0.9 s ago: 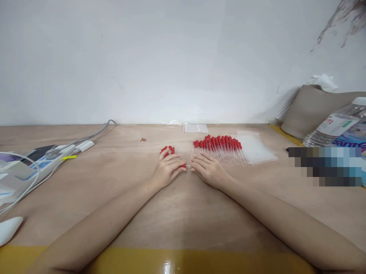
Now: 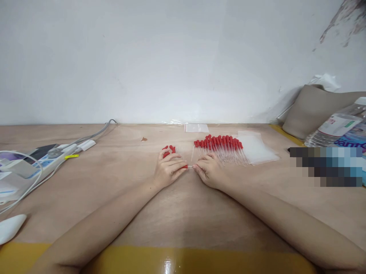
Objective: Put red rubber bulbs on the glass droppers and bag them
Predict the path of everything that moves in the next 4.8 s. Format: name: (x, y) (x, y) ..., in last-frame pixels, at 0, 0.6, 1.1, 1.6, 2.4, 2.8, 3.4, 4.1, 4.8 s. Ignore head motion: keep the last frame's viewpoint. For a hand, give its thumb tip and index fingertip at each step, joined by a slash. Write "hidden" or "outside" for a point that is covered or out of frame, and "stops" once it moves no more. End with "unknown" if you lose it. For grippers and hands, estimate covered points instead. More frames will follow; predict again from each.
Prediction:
red rubber bulb: (185, 167) (199, 138) stops
clear glass dropper tube: (193, 167) (202, 147) hidden hidden hidden hidden hidden hidden hidden
red rubber bulb: hidden (171, 162) (171, 160) (172, 160) (187, 164) (186, 164) (188, 167) (185, 168) (182, 167)
clear glass dropper tube: (192, 154) (192, 154) (192, 154) (191, 153) (196, 162) (195, 163) (196, 166) stops
left hand: (187, 167)/(188, 164) (176, 166)/(174, 161) (174, 161)/(175, 158) (175, 162)/(175, 160) (188, 167)/(190, 161) (187, 167)/(190, 163) (189, 170)/(191, 166) stops
right hand: (194, 166)/(197, 171) (202, 144)/(203, 146) (193, 150)/(195, 152) (193, 151)/(193, 152) (200, 165)/(194, 163) (199, 167)/(193, 165) (199, 169)/(192, 168) (197, 170)/(195, 170) (193, 168)/(193, 171)

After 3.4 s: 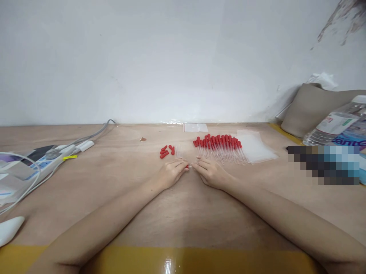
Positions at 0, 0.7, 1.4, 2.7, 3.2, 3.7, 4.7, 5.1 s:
red rubber bulb: (187, 167) (184, 168) (182, 166) (203, 137) hidden hidden hidden hidden
clear glass dropper tube: (195, 166) (195, 168) (193, 168) (206, 145) hidden hidden hidden hidden
red rubber bulb: (173, 151) (173, 151) (173, 151) (173, 151) (173, 151) (172, 151) (182, 162) (182, 164)
clear glass dropper tube: hidden hidden hidden hidden (182, 157) (186, 154) (193, 160) (193, 163)
left hand: (188, 169)/(190, 165) (188, 170)/(189, 167) (187, 172)/(188, 164) (169, 159)/(167, 152) (173, 153)/(170, 152) (170, 155)/(170, 154) (182, 163)/(185, 162) (184, 165)/(187, 164)
right hand: (198, 168)/(191, 168) (196, 169)/(194, 170) (192, 168)/(192, 171) (204, 142)/(205, 142) (183, 151)/(187, 152) (186, 150)/(188, 155) (201, 164)/(193, 160) (197, 166)/(191, 163)

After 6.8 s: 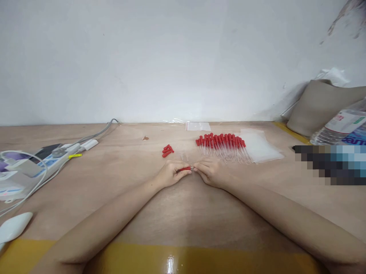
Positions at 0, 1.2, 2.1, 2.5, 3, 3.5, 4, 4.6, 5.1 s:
red rubber bulb: (186, 169) (193, 141) stops
clear glass dropper tube: (195, 169) hidden (194, 152) stops
red rubber bulb: hidden (166, 152) (182, 159) (183, 161) (186, 165) (187, 168) (188, 169) (189, 169) (185, 164)
clear glass dropper tube: hidden (186, 155) (196, 158) (195, 161) (196, 164) (197, 166) (197, 167) (197, 169) (196, 164)
left hand: (192, 171)/(193, 171) (170, 154)/(169, 152) (182, 160)/(185, 157) (186, 162)/(186, 162) (189, 166)/(189, 166) (189, 169)/(189, 170) (190, 172)/(191, 169) (190, 171)/(193, 169) (188, 167)/(188, 163)
right hand: (196, 169)/(193, 169) (187, 148)/(192, 150) (204, 161)/(198, 158) (200, 164)/(196, 161) (202, 165)/(197, 164) (203, 165)/(198, 166) (200, 167)/(197, 168) (195, 169)/(191, 169) (198, 165)/(196, 165)

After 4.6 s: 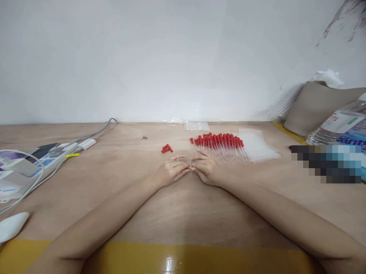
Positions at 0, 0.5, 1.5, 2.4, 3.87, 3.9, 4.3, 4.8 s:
red rubber bulb: (188, 168) (184, 163) (187, 148) (193, 139) hidden hidden hidden hidden
clear glass dropper tube: (195, 168) (195, 163) (197, 156) hidden hidden hidden hidden hidden
red rubber bulb: hidden hidden hidden (164, 150) (182, 159) (182, 159) (183, 160) (186, 165)
clear glass dropper tube: hidden hidden hidden (181, 156) (194, 159) (195, 160) (195, 162) (195, 165)
left hand: (188, 170)/(191, 168) (186, 166)/(187, 162) (181, 163)/(175, 144) (167, 152)/(167, 150) (185, 162)/(186, 160) (185, 162)/(186, 160) (187, 162)/(188, 161) (189, 168)/(189, 168)
right hand: (194, 168)/(190, 169) (197, 164)/(195, 164) (195, 155)/(198, 160) (183, 150)/(188, 153) (201, 161)/(199, 161) (201, 161)/(199, 162) (199, 163)/(197, 164) (200, 164)/(197, 165)

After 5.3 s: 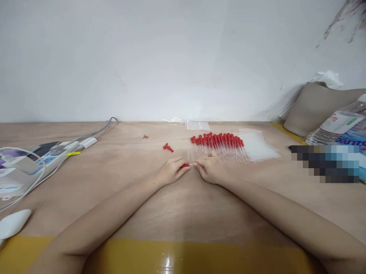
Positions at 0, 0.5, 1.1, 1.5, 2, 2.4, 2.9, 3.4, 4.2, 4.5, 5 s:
red rubber bulb: (185, 166) (193, 147) (195, 138) hidden hidden hidden hidden hidden hidden hidden hidden
clear glass dropper tube: (194, 164) (203, 153) hidden hidden hidden hidden hidden hidden hidden hidden hidden
red rubber bulb: (165, 146) (166, 148) (168, 150) (171, 148) (169, 147) (169, 148) (182, 157) (183, 156) (185, 165) (185, 166) (190, 149)
clear glass dropper tube: hidden hidden (189, 155) (190, 155) (193, 156) (196, 157) (195, 156) (195, 158) (195, 166) (195, 165) (199, 158)
red rubber bulb: (170, 149) (170, 149) (170, 149) (177, 153) (174, 151) stops
left hand: (189, 168)/(189, 167) (178, 157)/(175, 145) (169, 151)/(173, 148) (171, 152)/(173, 146) (169, 150)/(171, 145) (170, 151)/(171, 149) (183, 160)/(186, 154) (185, 159)/(188, 157) (189, 168)/(190, 165) (189, 168)/(191, 166) (179, 156)/(178, 144)
right hand: (195, 164)/(197, 169) (202, 152)/(201, 154) (196, 143)/(197, 145) (193, 151)/(195, 155) (197, 158)/(197, 159) (199, 159)/(196, 158) (200, 159)/(196, 156) (197, 161)/(193, 158) (197, 165)/(197, 167) (195, 165)/(197, 170) (199, 158)/(199, 164)

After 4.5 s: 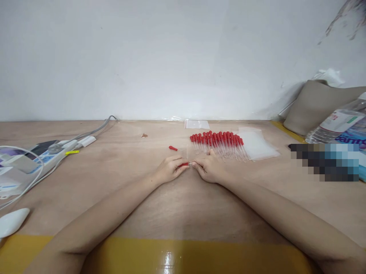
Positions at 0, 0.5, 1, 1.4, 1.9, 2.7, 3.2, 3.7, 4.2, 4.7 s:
red rubber bulb: (184, 164) (189, 148) (190, 139) (187, 140) stops
clear glass dropper tube: (194, 164) (199, 156) (192, 148) stops
red rubber bulb: (173, 148) (173, 148) (170, 150) (169, 150) (168, 150) (183, 157) (186, 164) (181, 162) (182, 165) (193, 141)
clear glass dropper tube: hidden hidden (188, 154) (187, 157) (190, 151) (193, 158) (195, 162) (193, 161) (193, 163) (201, 151)
left hand: (188, 167)/(190, 165) (178, 155)/(177, 143) (174, 152)/(175, 152) (172, 152)/(175, 150) (173, 150)/(174, 150) (186, 159)/(188, 158) (189, 166)/(190, 166) (186, 165)/(187, 162) (187, 166)/(188, 163) (180, 159)/(179, 151)
right hand: (194, 163)/(196, 169) (198, 156)/(198, 162) (190, 144)/(193, 145) (183, 148)/(190, 146) (190, 149)/(192, 150) (197, 160)/(193, 159) (199, 162)/(193, 163) (197, 162)/(194, 163) (195, 162)/(197, 168) (200, 151)/(200, 156)

